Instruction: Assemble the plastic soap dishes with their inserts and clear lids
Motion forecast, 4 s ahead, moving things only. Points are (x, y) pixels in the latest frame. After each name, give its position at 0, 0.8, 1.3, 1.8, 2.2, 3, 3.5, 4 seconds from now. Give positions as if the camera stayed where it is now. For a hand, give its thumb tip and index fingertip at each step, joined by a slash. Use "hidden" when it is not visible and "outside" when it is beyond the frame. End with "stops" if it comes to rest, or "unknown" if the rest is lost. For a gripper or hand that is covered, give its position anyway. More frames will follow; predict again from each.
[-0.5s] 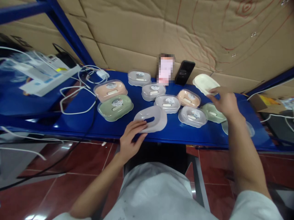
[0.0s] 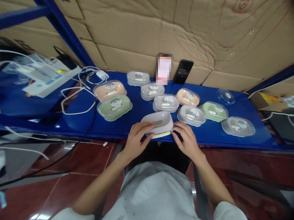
gray soap dish insert: (157, 122) (162, 122) (163, 124) (159, 127) stops
clear lid with sticker: (226, 97) (226, 97) (226, 97) (226, 95) (197, 118) (158, 128) stops
left hand: (152, 133)/(155, 127) (158, 136)/(161, 128) (156, 135)/(159, 130) (153, 136)/(152, 133) (153, 137)/(152, 120) stops
right hand: (173, 134)/(170, 127) (167, 135)/(167, 124) (182, 128)/(179, 119) (224, 88)/(229, 92) (201, 124)/(206, 109) (162, 140)/(162, 124) (164, 139)/(164, 122) (163, 139)/(165, 121)

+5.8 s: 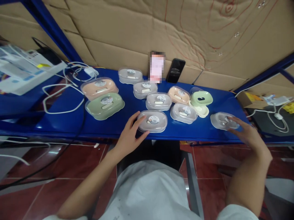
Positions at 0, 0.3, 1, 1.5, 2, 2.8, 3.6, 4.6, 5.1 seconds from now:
large gray soap dish insert: hidden (219, 113) (221, 103) stops
small peach soap dish insert: (179, 95) (179, 95) (179, 95) (179, 95) (177, 95) (177, 91) (174, 85) stops
gray soap dish insert: (184, 113) (184, 113) (184, 113) (184, 113) (184, 113) (184, 113) (181, 111) (184, 93) (185, 94)

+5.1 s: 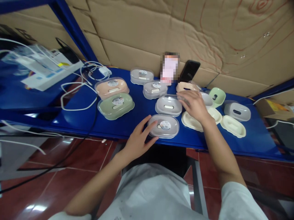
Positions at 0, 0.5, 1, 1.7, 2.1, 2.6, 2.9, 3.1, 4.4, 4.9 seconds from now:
gray soap dish insert: (164, 127) (164, 127) (164, 127) (167, 126) (168, 121) (205, 98) (207, 100) stops
cream soap dish base: hidden hidden hidden (167, 135) (166, 133) (166, 127) (180, 107) (206, 90) (205, 87) (205, 87)
clear lid with sticker: (164, 125) (164, 125) (165, 125) (226, 100) stops
gray soap dish insert: (169, 106) (169, 105) (175, 105) stops
left hand: (156, 136)/(157, 122) (156, 137)/(157, 122) (157, 137)/(156, 120) (160, 136)/(162, 132) (160, 138)/(160, 119) (159, 136)/(163, 133) (161, 114)/(164, 105) (160, 98)/(157, 80) (148, 79)/(149, 77) (136, 75)/(138, 68)
right hand: (178, 100)/(175, 95) (172, 110)/(168, 105) (167, 139)/(162, 124) (173, 137)/(169, 123) (177, 132)/(171, 127) (198, 106)/(193, 95) (183, 122)/(179, 115) (203, 101)/(203, 94) (166, 106)/(163, 101) (166, 107)/(162, 101)

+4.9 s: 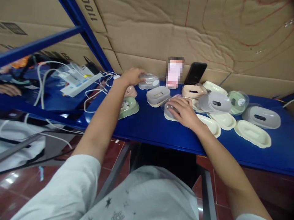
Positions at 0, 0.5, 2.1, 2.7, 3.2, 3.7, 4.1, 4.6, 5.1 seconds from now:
large peach soap dish insert: (130, 92) (130, 92) (123, 84) (169, 90) (183, 80) (183, 81) (187, 82) (272, 110) (251, 109)
large clear lid with sticker: (117, 91) (117, 91) (118, 80) (158, 82) (161, 78) (159, 81) (156, 79) (144, 79) (156, 85)
large cream soap dish base: hidden hidden hidden hidden (198, 87) (213, 107) (232, 132) stops
left hand: (144, 80)/(146, 74) (148, 90)/(148, 86) (129, 84)/(121, 75) (169, 92)/(164, 75) (177, 82)/(175, 77) (181, 87)/(177, 79) (179, 90)/(176, 73) (168, 85)/(161, 73) (171, 86)/(165, 74)
right hand: (170, 109)/(167, 104) (169, 109)/(166, 105) (169, 110)/(167, 97) (168, 110)/(169, 102) (213, 94)/(211, 98) unknown

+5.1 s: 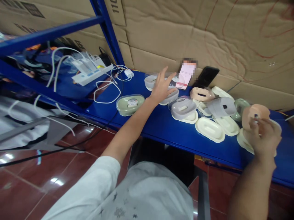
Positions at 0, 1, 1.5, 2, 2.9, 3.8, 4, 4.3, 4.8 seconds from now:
cream soap dish base: (210, 130) (210, 130) (210, 130) (210, 130) (210, 130) (207, 128) (207, 131) (192, 133) (191, 138)
large peach soap dish insert: (255, 117) (252, 123) stops
large green soap dish insert: (130, 106) (142, 112) (158, 115) (159, 118) (167, 120) (209, 99) stops
large clear lid with sticker: (131, 103) (141, 109) (156, 109) (143, 95) (143, 99) stops
large cream soap dish base: hidden hidden hidden hidden (157, 131) (156, 119) (157, 119) (152, 120) (152, 120)
left hand: (183, 87)/(177, 74) (146, 120)/(145, 102) (159, 114)/(155, 101) (150, 101)/(142, 88) (155, 132)/(155, 123) (151, 130)/(154, 128) (151, 129)/(154, 125) (165, 139)/(174, 133) (178, 148)/(183, 143)
right hand: (252, 124)/(252, 124) (260, 142)/(271, 134) (160, 132)/(157, 118) (160, 129)/(156, 119) (165, 132)/(164, 126) (207, 136)/(209, 127) (204, 141)/(201, 135) (190, 144)/(187, 136) (198, 131)/(191, 123)

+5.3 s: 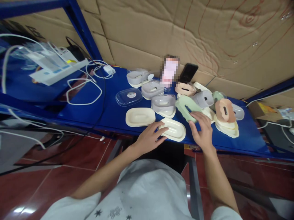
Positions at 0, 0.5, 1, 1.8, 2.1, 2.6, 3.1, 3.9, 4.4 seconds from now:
cream soap dish base: (172, 130) (173, 136) (173, 137) hidden hidden hidden hidden hidden hidden
large green soap dish insert: (188, 109) (174, 126) (173, 127) (171, 127) (171, 127) (176, 127) (176, 127) (173, 127) (156, 113)
large clear lid with sticker: (129, 97) (129, 97) (129, 97) (130, 96) (147, 117) (177, 126) (177, 125) (174, 126) (156, 112)
left hand: (165, 136)/(168, 130) (165, 136)/(169, 130) (165, 136)/(170, 125) (131, 101)/(128, 91) (150, 123)/(151, 109) (170, 134)/(178, 120) (173, 135)/(180, 122) (169, 138)/(174, 123) (152, 127)/(147, 111)
right hand: (190, 122)/(189, 115) (175, 142)/(173, 131) (179, 139)/(175, 131) (173, 140)/(172, 129) (175, 141)/(188, 123) (178, 138)/(182, 124) (178, 138)/(182, 123) (175, 139)/(178, 126) (183, 134)/(186, 124)

